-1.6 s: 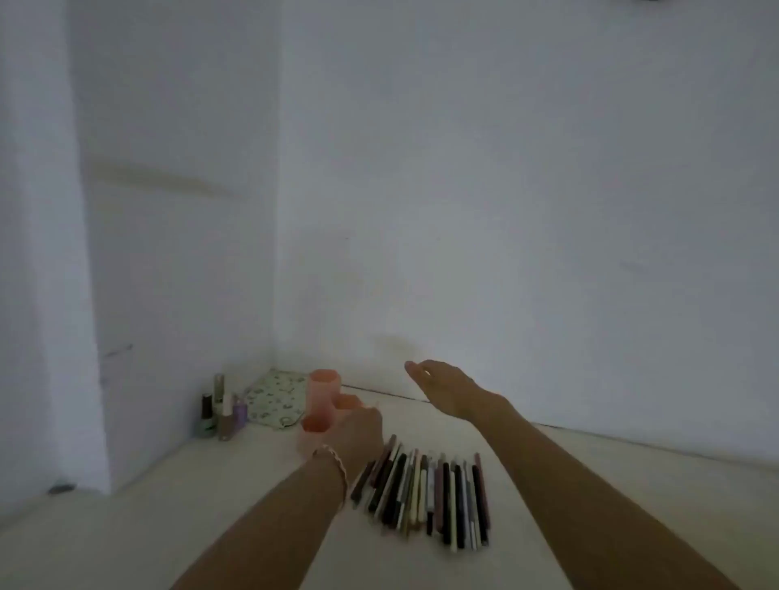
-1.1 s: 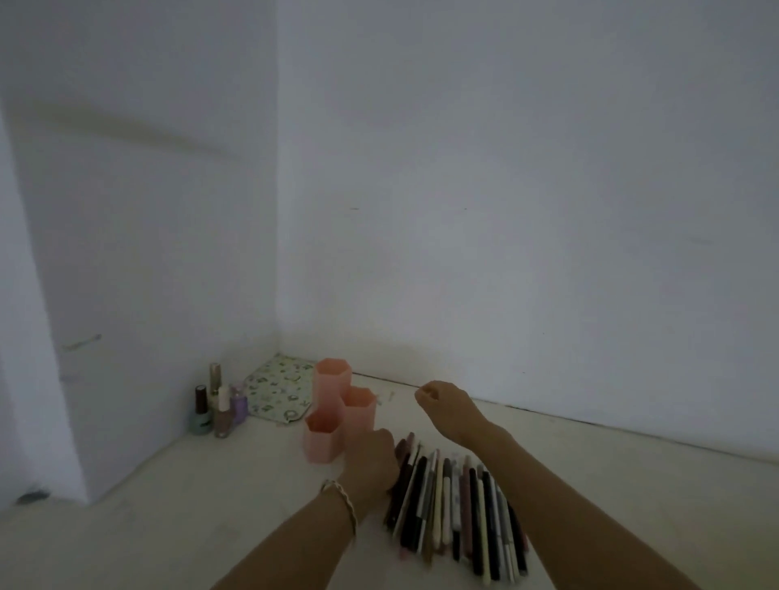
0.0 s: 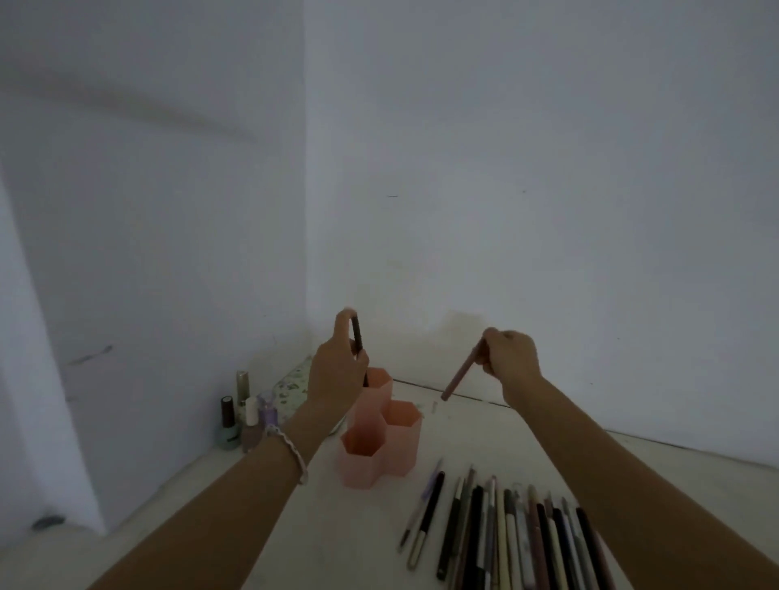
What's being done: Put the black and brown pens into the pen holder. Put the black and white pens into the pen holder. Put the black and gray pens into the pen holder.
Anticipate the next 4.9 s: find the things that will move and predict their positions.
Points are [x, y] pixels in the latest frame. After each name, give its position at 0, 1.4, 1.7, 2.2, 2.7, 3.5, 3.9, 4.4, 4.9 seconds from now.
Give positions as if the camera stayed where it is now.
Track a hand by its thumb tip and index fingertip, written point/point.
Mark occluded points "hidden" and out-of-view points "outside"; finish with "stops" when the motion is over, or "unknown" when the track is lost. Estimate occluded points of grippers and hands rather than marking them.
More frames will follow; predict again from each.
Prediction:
dark slim pen: [358, 341] [379, 377] stops
brown pen: [463, 371] hidden hidden hidden [385, 377] [385, 377] [385, 377] hidden hidden
black pen with white end: [426, 519] [446, 417] [425, 371] [403, 340] [356, 350] [365, 376] stops
white and lilac pen: [420, 505] [420, 505] [420, 505] [440, 514] [443, 336] [389, 373] [389, 373] hidden hidden
black pen with silver end: [450, 529] [450, 529] [450, 529] [450, 529] [450, 529] [450, 529] [458, 488] [433, 390] [351, 337]
gray pen: hidden [471, 541] [471, 541] [471, 541] [471, 541] [471, 541] [471, 541] [448, 516] [465, 386]
left hand: [362, 350]/[359, 317] [461, 388]/[449, 367] [434, 341]/[424, 320] [399, 312]/[390, 291] [357, 355]/[360, 340] [463, 481]/[457, 470] [470, 450]/[457, 434] [432, 362]/[424, 335] [351, 333]/[346, 305]
right hand: [489, 338]/[480, 346] [480, 407]/[479, 397] [436, 460]/[443, 447] [432, 458]/[440, 446] [475, 308]/[482, 298] [502, 374]/[495, 355] [503, 415]/[501, 418] [448, 463]/[463, 466] [491, 347]/[491, 343]

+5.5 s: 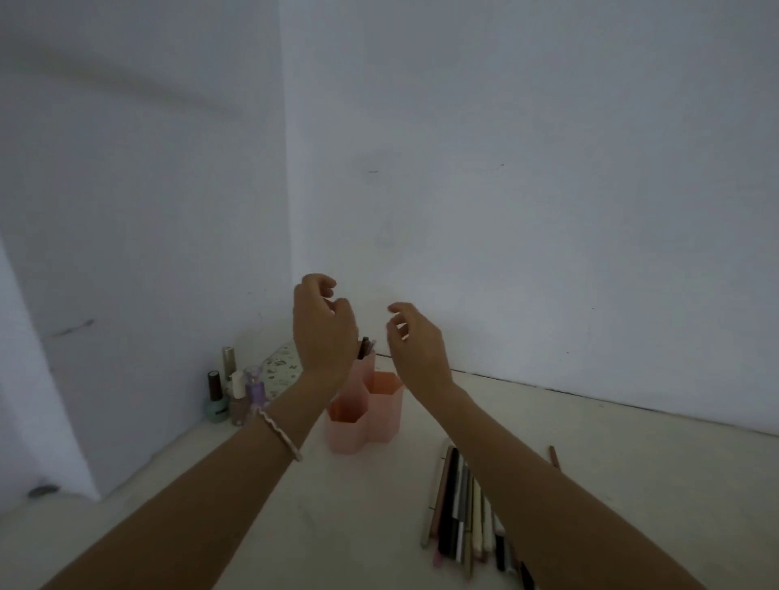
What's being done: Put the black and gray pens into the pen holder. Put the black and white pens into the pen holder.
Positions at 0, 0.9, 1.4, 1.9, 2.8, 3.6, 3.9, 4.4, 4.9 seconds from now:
thick black pen: [448, 505] [438, 398] [418, 357] [338, 312] [348, 346] [348, 346] hidden hidden hidden
slim cream pen: [435, 493] [435, 493] [435, 493] [447, 329] [355, 338] stops
rosy brown pen: hidden [441, 494] [441, 494] [441, 494] [441, 494] [428, 352] [385, 310] hidden hidden
pink and silver pen: hidden [448, 513] [448, 513] [448, 513] [448, 513] [448, 513] [442, 478] [417, 324] [370, 342]
left hand: [334, 305]/[335, 286] [442, 355]/[436, 347] [411, 318]/[407, 303] [341, 311]/[340, 302] [445, 428]/[443, 426] [417, 317]/[419, 300] [370, 274]/[367, 256] [330, 328]/[334, 318] [349, 322]/[358, 312]
right hand: [395, 321]/[389, 310] [476, 391]/[471, 393] [439, 433]/[445, 434] [494, 290]/[492, 282] [489, 325]/[481, 308] [450, 434]/[468, 435] [435, 406]/[455, 414] [466, 282]/[466, 275] [403, 324]/[396, 304]

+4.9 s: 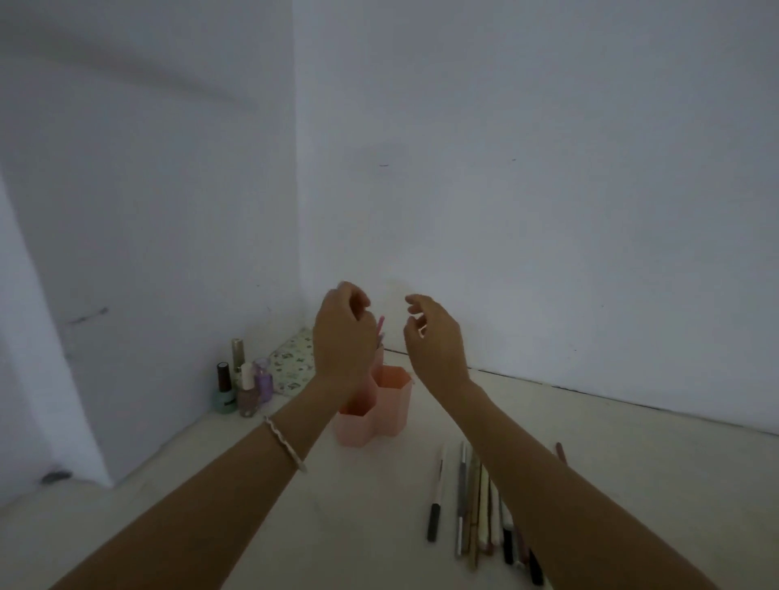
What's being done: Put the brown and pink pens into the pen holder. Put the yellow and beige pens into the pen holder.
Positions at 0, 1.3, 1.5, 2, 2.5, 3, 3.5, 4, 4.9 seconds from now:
white pen with black cap: [437, 494] [357, 289] [344, 303] hidden hidden hidden hidden hidden hidden
silver gray pen: [461, 499] [454, 381] [456, 335] [385, 316] hidden hidden hidden hidden hidden
pale yellow pen: [483, 505] [483, 505] [483, 505] [483, 505] [483, 505] [456, 408] [396, 317] hidden hidden
beige pen: [470, 500] [470, 500] [470, 500] [470, 500] [470, 500] [470, 500] [465, 455] [434, 311] [372, 325]
left hand: [359, 316]/[369, 305] [344, 257]/[341, 239] [344, 292]/[345, 278] [325, 293]/[331, 274] [470, 438]/[457, 444] [454, 374]/[447, 355] [384, 283]/[377, 257] [340, 307]/[338, 296] [482, 444]/[469, 442]
right hand: [412, 318]/[406, 298] [474, 328]/[476, 348] [485, 286]/[480, 293] [395, 292]/[393, 289] [489, 324]/[488, 307] [488, 394]/[493, 405] [458, 391]/[475, 407] [486, 269]/[489, 261] [504, 330]/[489, 323]

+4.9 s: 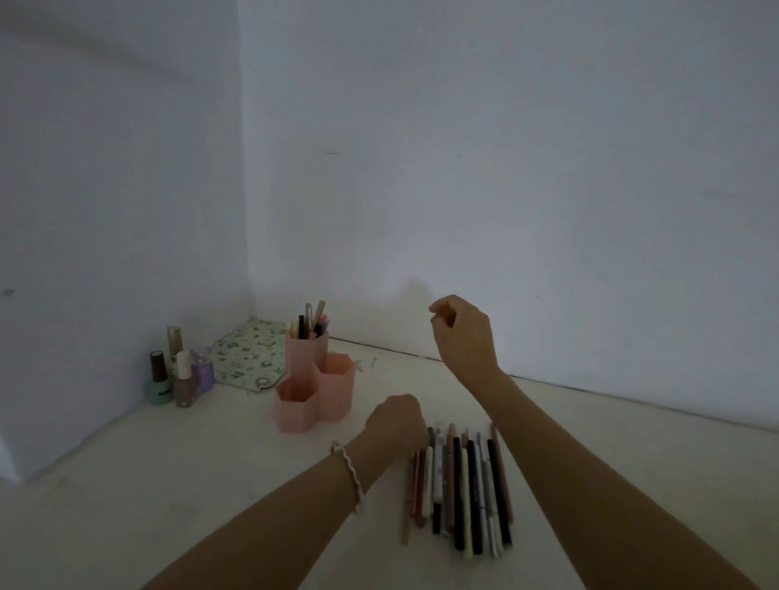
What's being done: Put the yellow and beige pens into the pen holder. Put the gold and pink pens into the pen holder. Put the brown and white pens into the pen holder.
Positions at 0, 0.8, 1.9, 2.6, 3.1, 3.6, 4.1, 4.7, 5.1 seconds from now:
slim gold pen: [408, 496] [393, 339] [301, 318] [301, 318] [301, 318] hidden hidden hidden hidden
pink and silver pen: [414, 483] [414, 483] [342, 277] [305, 326] stops
reddish brown pen: [421, 487] [421, 487] [421, 487] [421, 487] [394, 419] [325, 294] hidden hidden hidden
white pen with dark cap: [427, 478] [427, 478] [427, 478] [427, 478] [427, 478] [391, 434] [344, 302] hidden hidden
left hand: [422, 426]/[411, 425] [386, 299]/[379, 271] [254, 287]/[247, 263] [403, 411]/[404, 403] [404, 384]/[396, 365] [329, 260]/[321, 244] [273, 292]/[275, 283] [314, 312]/[316, 297] [426, 436]/[421, 430]
right hand: [444, 317]/[430, 310] [405, 409]/[413, 401] [378, 252]/[385, 236] [426, 307]/[421, 293] [437, 355]/[431, 350] [397, 387]/[398, 393] [404, 281]/[400, 272] [371, 307]/[366, 275] [472, 314]/[460, 299]

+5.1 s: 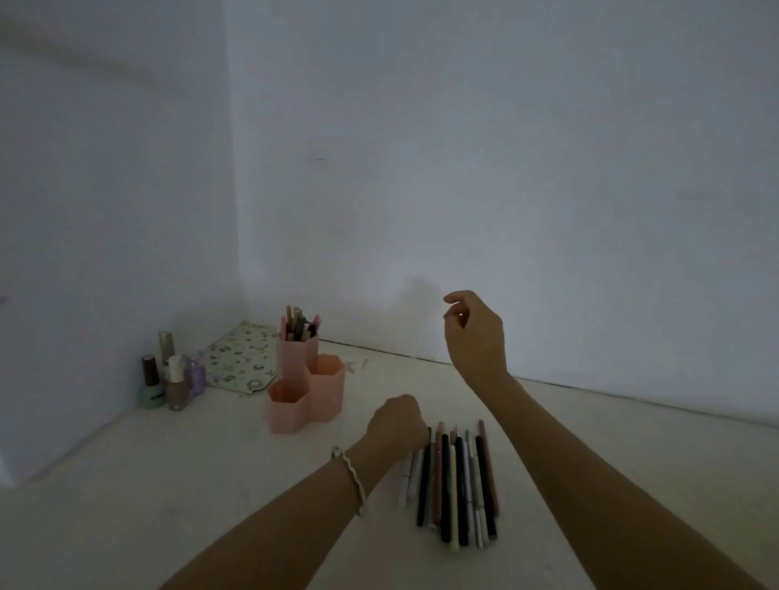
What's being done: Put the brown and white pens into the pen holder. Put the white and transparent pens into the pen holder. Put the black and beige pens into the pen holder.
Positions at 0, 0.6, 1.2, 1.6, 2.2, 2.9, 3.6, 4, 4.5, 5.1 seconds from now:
white pen: [405, 478] [384, 337] [280, 279] hidden hidden hidden hidden hidden hidden hidden
translucent white pen: [415, 472] [415, 472] [385, 347] [314, 292] hidden hidden hidden hidden hidden hidden
thin black pen: [424, 480] [424, 480] [424, 480] [424, 480] [424, 480] [424, 480] [379, 346] [320, 321] [334, 345] [334, 345]
light beige pen: hidden [434, 478] [434, 478] hidden hidden hidden hidden [412, 346] [357, 329] [351, 337]
left hand: [415, 434]/[410, 428] [384, 315]/[374, 284] [286, 273]/[281, 248] [250, 291]/[249, 271] [267, 300]/[271, 280] [430, 439]/[421, 431] [381, 318]/[375, 284] [323, 299]/[320, 279] [300, 312]/[313, 290] [415, 458]/[405, 442]
right hand: [458, 314]/[445, 300] [427, 388]/[431, 386] [407, 319]/[411, 308] [352, 270]/[358, 256] [322, 329]/[313, 320] [464, 355]/[448, 351] [443, 422]/[451, 424] [451, 293]/[450, 304] [384, 303]/[379, 310] [453, 346]/[449, 335]

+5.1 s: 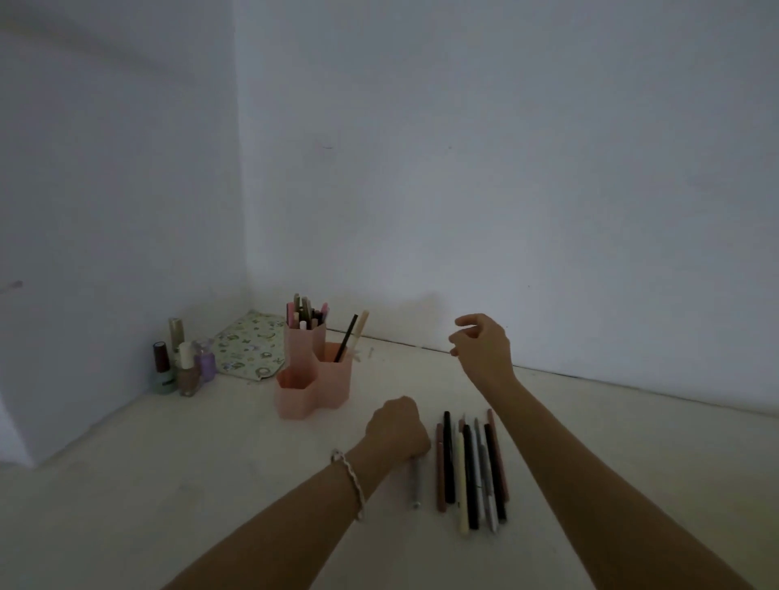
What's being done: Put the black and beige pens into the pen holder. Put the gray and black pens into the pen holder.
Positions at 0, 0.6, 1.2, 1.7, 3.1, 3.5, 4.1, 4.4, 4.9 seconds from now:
light gray pen: [416, 480] [337, 288] hidden hidden hidden hidden hidden hidden hidden
black marker pen: [448, 457] [448, 457] [375, 318] [349, 341] stops
brown pencil-style pen: [441, 467] [441, 467] [441, 467] [441, 467] [326, 304] [332, 338] stops
pinkish brown pen: [499, 455] [499, 455] [499, 455] [499, 455] [454, 325] [368, 296] hidden hidden hidden
thin white pen: hidden hidden hidden hidden [404, 455] [404, 455] [404, 455] [409, 424] [418, 370]
left hand: [420, 444]/[411, 429] [335, 268]/[327, 246] [314, 321]/[313, 320] [342, 339]/[350, 330] [321, 286]/[313, 259] [296, 307]/[300, 285] [394, 379]/[383, 364] [383, 416]/[389, 402] [410, 350]/[415, 315]
right hand: [459, 335]/[455, 324] [436, 401]/[452, 405] [414, 284]/[416, 272] [390, 317]/[385, 304] [472, 295]/[483, 277] [395, 287]/[405, 267] [428, 318]/[424, 296] [493, 349]/[482, 339] [482, 423]/[490, 427]

